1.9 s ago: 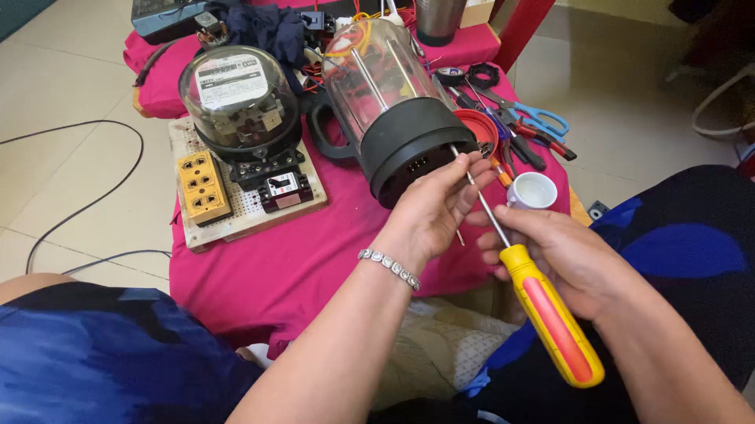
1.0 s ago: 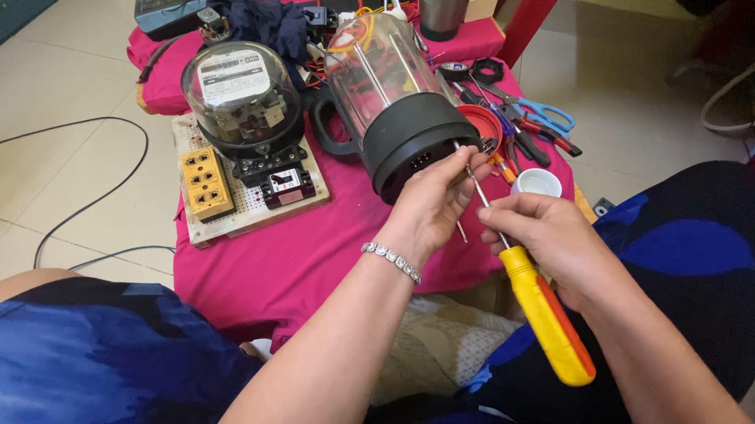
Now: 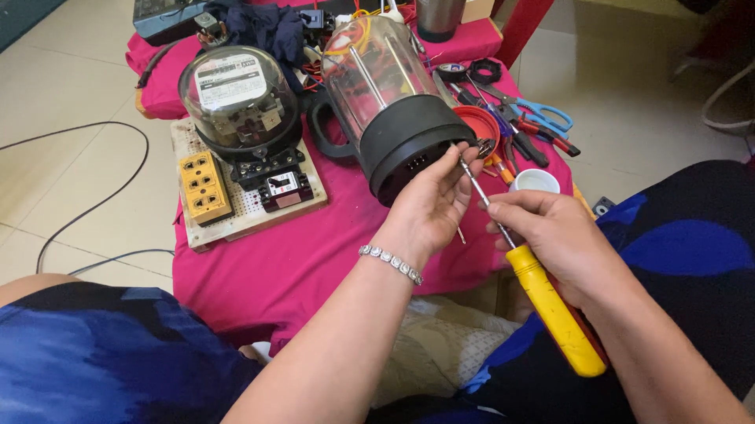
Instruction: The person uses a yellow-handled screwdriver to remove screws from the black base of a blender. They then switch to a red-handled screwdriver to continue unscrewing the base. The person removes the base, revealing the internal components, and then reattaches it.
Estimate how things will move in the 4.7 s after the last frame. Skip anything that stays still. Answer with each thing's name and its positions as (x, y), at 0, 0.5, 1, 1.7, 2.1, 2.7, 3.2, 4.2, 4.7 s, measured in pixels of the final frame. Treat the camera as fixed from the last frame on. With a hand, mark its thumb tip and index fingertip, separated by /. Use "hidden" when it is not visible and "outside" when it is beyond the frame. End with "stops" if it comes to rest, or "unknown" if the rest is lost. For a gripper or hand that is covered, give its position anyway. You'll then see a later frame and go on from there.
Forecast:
yellow and red handled screwdriver: (532, 276) (514, 278) (517, 281) (523, 283) (530, 276) (536, 283) (535, 277) (530, 279) (528, 278)
left hand: (452, 147)/(461, 143) (448, 147)/(455, 139) (453, 147)/(461, 137) (447, 150)/(458, 144) (441, 158)/(455, 152) (442, 162)/(455, 157) (441, 162)/(456, 156) (445, 154)/(454, 149) (444, 151)/(455, 147)
right hand: (496, 211)/(490, 206) (490, 210)/(477, 216) (479, 215)/(484, 209) (474, 219)/(483, 222) (495, 215)/(488, 214) (499, 225)/(496, 219) (497, 221)/(492, 217) (491, 215)/(486, 201) (491, 211)/(483, 206)

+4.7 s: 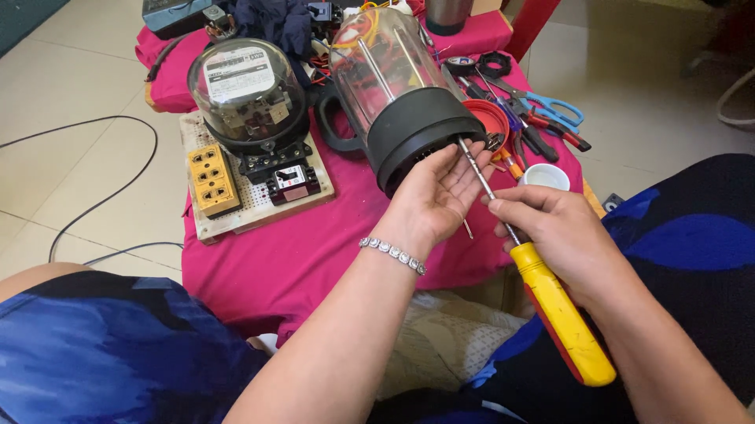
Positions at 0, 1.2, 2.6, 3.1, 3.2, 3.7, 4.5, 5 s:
yellow and red handled screwdriver: (537, 273) (536, 280) (564, 285) (540, 242) (540, 237) (519, 174) (497, 206) (476, 183)
clear blender jar with black base: (400, 99) (406, 107) (405, 106) (405, 106) (405, 106) (405, 106) (401, 106) (389, 78)
left hand: (453, 145)/(464, 141) (448, 159)/(462, 152) (464, 167)/(477, 168) (508, 168)/(501, 174) (505, 169)/(497, 177) (484, 187)/(480, 184) (401, 144)/(363, 148) (327, 68)/(341, 100)
right hand: (500, 206)/(492, 200) (501, 213)/(493, 208) (554, 204)/(528, 209) (516, 177)/(515, 184) (513, 178)/(513, 183) (495, 130)/(494, 136) (486, 149)/(474, 159) (466, 103)/(456, 107)

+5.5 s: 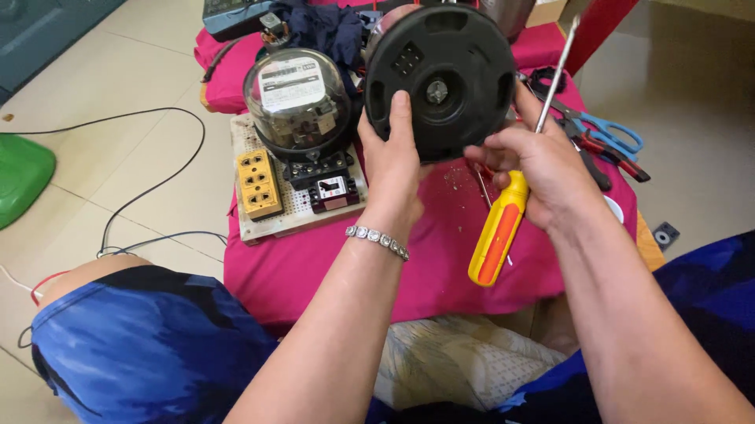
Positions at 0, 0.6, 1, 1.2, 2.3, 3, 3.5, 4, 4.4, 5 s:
yellow and red handled screwdriver: (516, 188) (474, 157) (469, 160) (467, 166) (466, 180) (507, 171) (498, 187) (539, 198) (532, 260) (514, 268)
clear blender jar with black base: (436, 78) (403, 56) (405, 54) (414, 57) (424, 76) (436, 72) (408, 94) (423, 86) (425, 90) (414, 113)
left hand: (398, 101)/(379, 103) (363, 95)/(357, 99) (364, 92)/(362, 98) (380, 94)/(370, 101) (374, 48)/(358, 76) (362, 127)/(428, 111) (350, 139)/(412, 125) (340, 106)/(417, 120) (352, 111)/(422, 127) (353, 162)/(418, 171)
right hand: (498, 144)/(503, 75) (459, 104)/(459, 40) (452, 96)/(470, 38) (449, 102)/(482, 48) (444, 108)/(484, 91) (474, 107)/(501, 30) (443, 117)/(452, 35) (534, 107)/(524, 122) (499, 163)/(479, 177) (467, 150)/(430, 158)

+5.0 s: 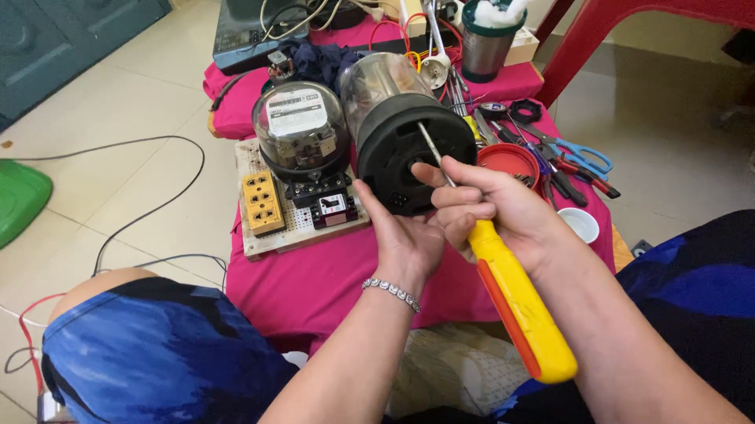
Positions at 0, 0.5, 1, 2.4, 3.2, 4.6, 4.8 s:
yellow and red handled screwdriver: (493, 257) (480, 304) (478, 320) (457, 323) (469, 325) (463, 319) (464, 316)
left hand: (351, 171)/(408, 182) (357, 207)/(408, 214) (365, 212)/(424, 228) (418, 195)/(426, 197) stops
right hand: (449, 157)/(417, 164) (439, 213)/(410, 223) (433, 224)/(428, 247) (439, 276)/(417, 249) (465, 286)/(435, 254) (463, 313)/(429, 306) (451, 316)/(437, 308)

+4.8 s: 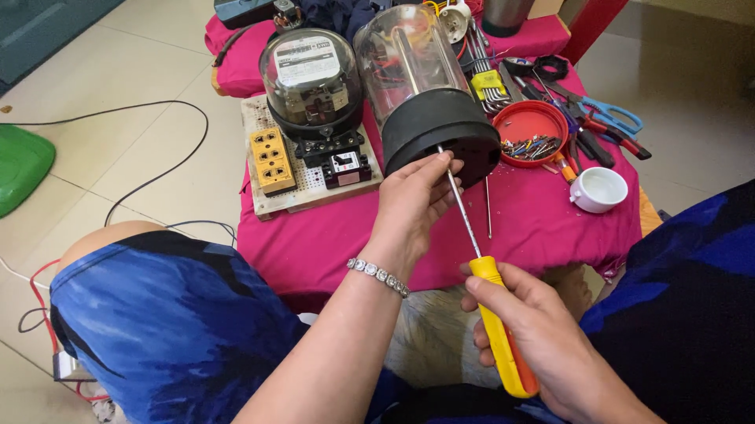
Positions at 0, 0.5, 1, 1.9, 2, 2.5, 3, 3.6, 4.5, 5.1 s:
left hand: (442, 158)/(448, 156) (441, 163)/(448, 159) (444, 161)/(452, 158) (446, 159)/(450, 164) (445, 160)/(451, 166) (444, 161)/(451, 166) (444, 161)/(449, 160) (442, 160)/(450, 159) (445, 161)/(455, 163) (452, 161)/(462, 162)
right hand: (476, 283)/(459, 276) (482, 282)/(458, 276) (482, 282)/(455, 282) (498, 277)/(451, 276) (489, 274)/(451, 278) (484, 282)/(464, 289) (485, 281)/(455, 276) (501, 276)/(453, 273) (502, 294)/(496, 262) (518, 271)/(457, 266)

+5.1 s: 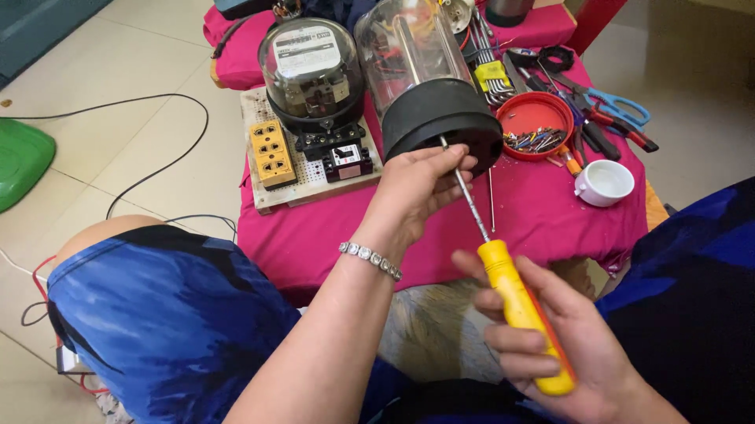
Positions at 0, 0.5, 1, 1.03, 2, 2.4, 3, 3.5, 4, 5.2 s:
left hand: (455, 150)/(466, 152) (461, 165)/(466, 173) (415, 124)/(401, 130) (421, 122)/(404, 115) (440, 119)/(428, 87) (439, 122)/(426, 89) (438, 123)/(426, 90) (443, 118)/(429, 89) (466, 106)/(442, 73) (466, 105)/(440, 73)
right hand: (522, 262)/(459, 257) (495, 276)/(481, 268) (512, 264)/(459, 254) (510, 265)/(459, 254) (506, 245)/(466, 217) (502, 254)/(484, 236) (477, 256)/(476, 238) (513, 241)/(464, 247) (512, 255)/(460, 271) (507, 262)/(464, 252)

